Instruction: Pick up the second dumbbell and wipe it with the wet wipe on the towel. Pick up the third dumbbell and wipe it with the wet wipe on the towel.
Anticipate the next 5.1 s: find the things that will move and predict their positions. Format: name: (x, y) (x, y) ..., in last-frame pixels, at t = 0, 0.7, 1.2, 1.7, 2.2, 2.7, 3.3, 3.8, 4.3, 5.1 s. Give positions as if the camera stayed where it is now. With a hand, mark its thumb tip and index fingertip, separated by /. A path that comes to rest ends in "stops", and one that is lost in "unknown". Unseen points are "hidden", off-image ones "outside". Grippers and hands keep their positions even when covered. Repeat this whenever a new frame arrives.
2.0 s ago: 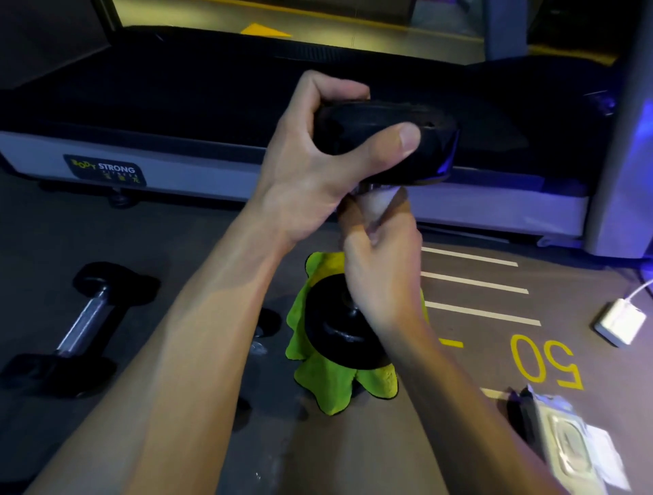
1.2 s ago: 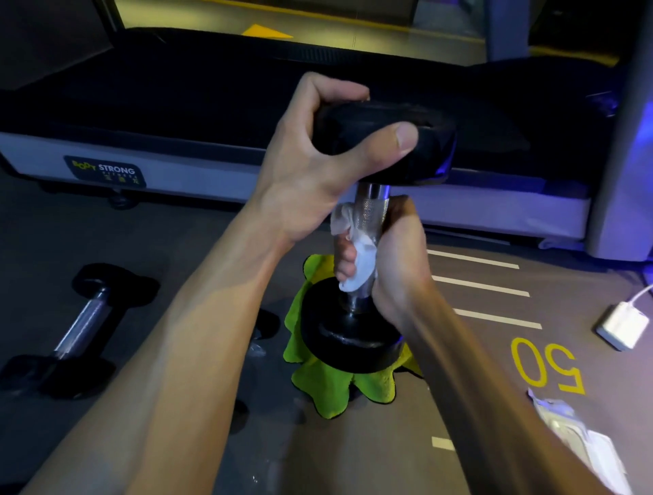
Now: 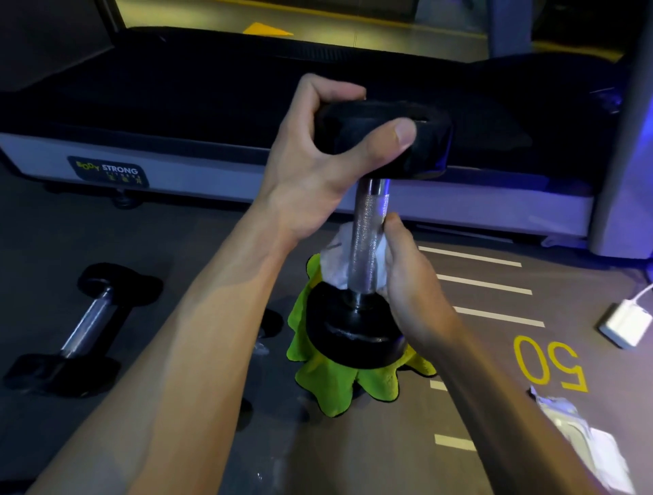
black dumbbell with chrome handle: (367, 235) (366, 240) (362, 244) (361, 246) (360, 244) (355, 247) (161, 333) (149, 316) (160, 335) (152, 335)
white wet wipe: (345, 257) (297, 310) (434, 273) (377, 206) (366, 265) (368, 279) (270, 369) (230, 390) (208, 368) (179, 362)
left hand: (403, 128)/(362, 101) (410, 130)/(367, 100) (405, 136)/(362, 103) (412, 143)/(366, 106) (400, 176)/(349, 104) (371, 224)/(372, 230) (179, 284)/(199, 300) (165, 292)/(166, 305) (173, 313)/(167, 327) (98, 316)/(83, 331)
right hand: (381, 211)/(335, 249) (314, 331)/(300, 304) (457, 279)/(435, 276) (362, 233)/(347, 214) (381, 268)/(380, 268) (381, 282)/(382, 288) (282, 359)/(294, 372) (236, 359)/(237, 366) (215, 343)/(217, 344) (182, 356)/(185, 347)

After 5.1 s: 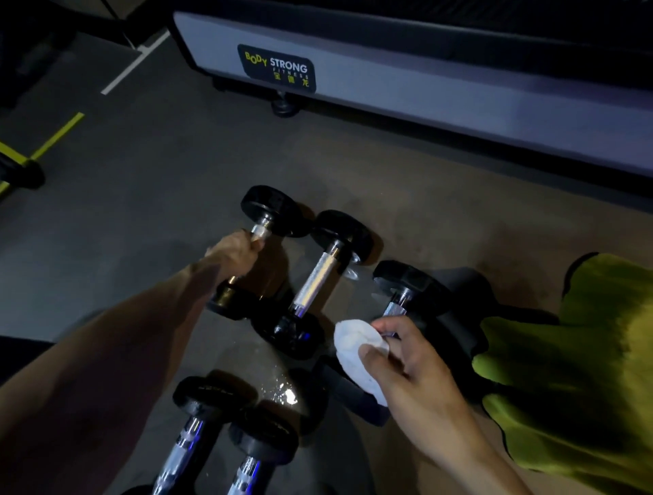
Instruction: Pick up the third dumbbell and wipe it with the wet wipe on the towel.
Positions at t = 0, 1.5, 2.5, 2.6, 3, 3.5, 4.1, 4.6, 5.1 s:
white wet wipe: (360, 355) outside hidden hidden outside outside outside outside outside

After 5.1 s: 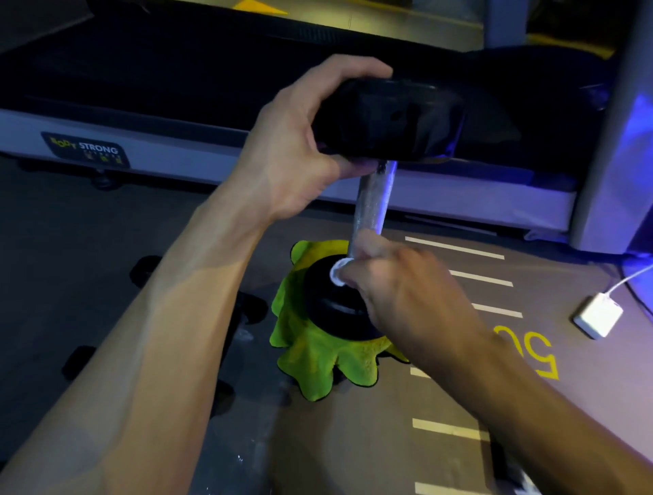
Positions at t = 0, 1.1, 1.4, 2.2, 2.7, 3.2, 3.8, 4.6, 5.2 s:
white wet wipe: (341, 272) (358, 212) (352, 242) (365, 192) (350, 170) (371, 188) (354, 266) (355, 272) (364, 275)
left hand: (373, 168)/(378, 76) (376, 165)/(380, 75) (367, 168)/(384, 78) (348, 110)/(392, 72) (352, 109)/(393, 70) (392, 95)/(386, 73) (409, 105)/(388, 80) (442, 97)/(382, 81) (434, 104)/(386, 85)
right hand: (351, 280)/(345, 289) (369, 224)/(357, 211) (362, 252)/(349, 241) (375, 242)/(362, 200) (357, 216)/(363, 168) (333, 243)/(348, 224) (340, 312)/(337, 272) (374, 302)/(351, 273) (359, 274)/(362, 268)

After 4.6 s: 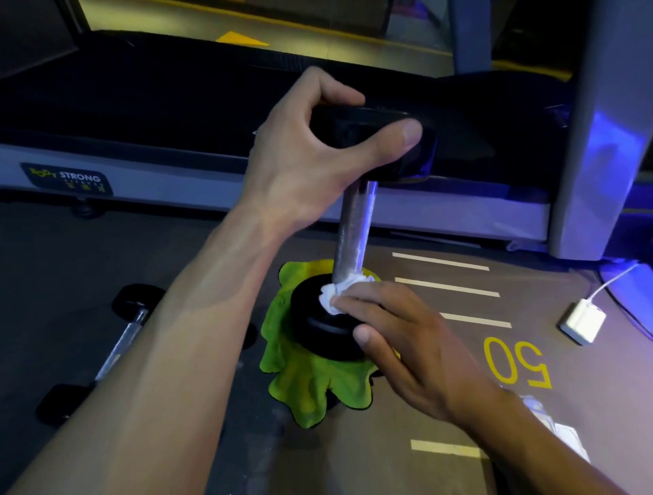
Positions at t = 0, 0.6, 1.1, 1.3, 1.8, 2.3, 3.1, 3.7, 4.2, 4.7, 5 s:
black dumbbell with chrome handle: (354, 233) (356, 231) (354, 232) (353, 231) (354, 230) (362, 227) (366, 253) (367, 249) (365, 245) stops
white wet wipe: (342, 292) (352, 294) (356, 238) (352, 258) (360, 190) (336, 259) (350, 302) (367, 266) (367, 207) (352, 215) (343, 260)
left hand: (414, 123)/(358, 109) (407, 129)/(362, 113) (400, 124)/(357, 112) (400, 123)/(357, 112) (406, 120)/(362, 110) (412, 119)/(364, 108) (417, 154)/(365, 127) (420, 141)/(360, 123) (417, 134)/(358, 116) (409, 129)/(357, 116) (421, 132)/(364, 119)
right hand: (362, 322)/(338, 293) (346, 294)/(349, 288) (364, 232)/(371, 234) (352, 260)/(357, 265) (358, 236)/(355, 199) (339, 312)/(330, 274) (364, 338)/(349, 318) (353, 265)/(368, 271) (375, 249)/(352, 219) (365, 273)/(351, 241) (340, 304)/(327, 282)

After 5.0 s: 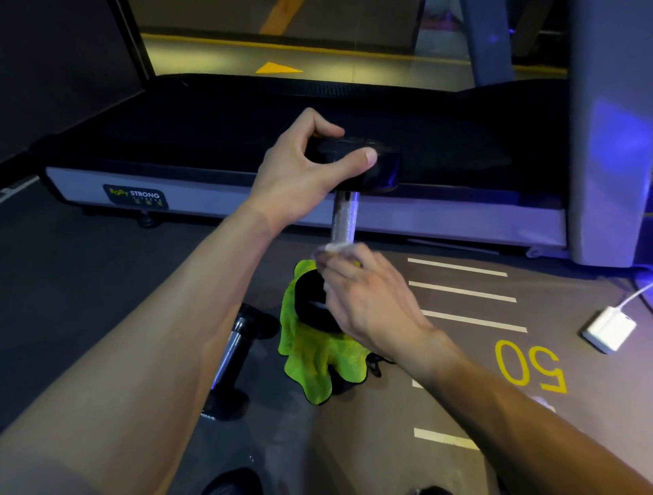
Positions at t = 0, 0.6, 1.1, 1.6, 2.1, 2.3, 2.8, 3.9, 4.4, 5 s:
black dumbbell with chrome handle: (343, 235) (343, 237) (342, 236) (340, 241) (325, 242) (325, 241) (338, 236) stops
white wet wipe: (333, 251) (327, 256) (344, 288) (350, 285) (338, 268) (322, 282) (320, 275) (351, 205) (320, 211) (309, 267)
left hand: (373, 155)/(341, 145) (385, 162)/(338, 144) (381, 163)/(337, 146) (372, 172)/(336, 145) (332, 172)/(311, 147) (336, 169)/(313, 145) (362, 164)/(338, 142) (359, 157)/(334, 140) (365, 156)/(337, 139) (361, 161)/(334, 142)
right hand: (328, 283)/(321, 269) (347, 267)/(334, 268) (361, 286)/(341, 291) (363, 287)/(343, 291) (352, 273)/(344, 264) (329, 289)/(325, 284) (333, 278)/(323, 273) (352, 251)/(343, 201) (332, 234)/(330, 213) (321, 283)/(315, 286)

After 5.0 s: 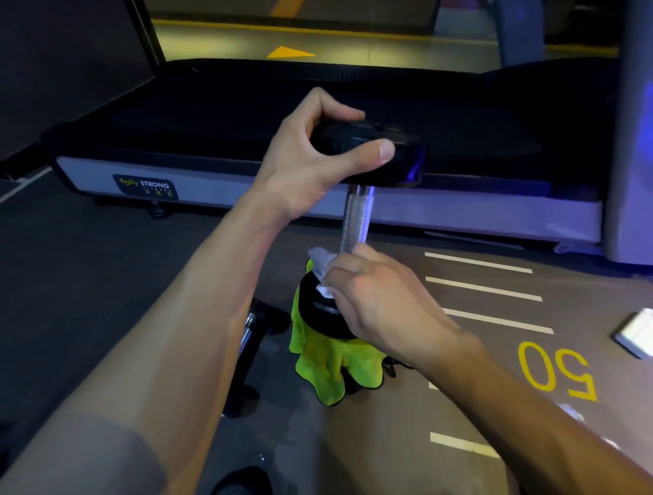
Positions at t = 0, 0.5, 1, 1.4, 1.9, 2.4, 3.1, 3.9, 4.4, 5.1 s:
black dumbbell with chrome handle: (354, 231) (336, 230) (333, 230) (336, 231) (334, 227) (333, 227) (334, 227) (337, 226) (337, 225) (344, 225)
white wet wipe: (322, 266) (343, 281) (341, 278) (312, 291) (340, 277) (346, 273) (355, 261) (342, 233) (343, 195) (342, 191)
left hand: (385, 149)/(352, 126) (338, 143)/(321, 123) (334, 144)/(315, 123) (340, 145)/(322, 124) (337, 139)/(317, 122) (334, 138)/(314, 121) (331, 136)/(312, 120) (335, 135)/(316, 120) (336, 131)/(316, 118) (353, 134)/(330, 118)
right hand: (335, 285)/(329, 287) (357, 284)/(342, 286) (349, 282)/(324, 287) (328, 290)/(317, 291) (354, 273)/(345, 270) (354, 287)/(338, 291) (342, 283)/(348, 276) (337, 241)/(332, 228) (345, 237)/(334, 201) (364, 230)/(347, 201)

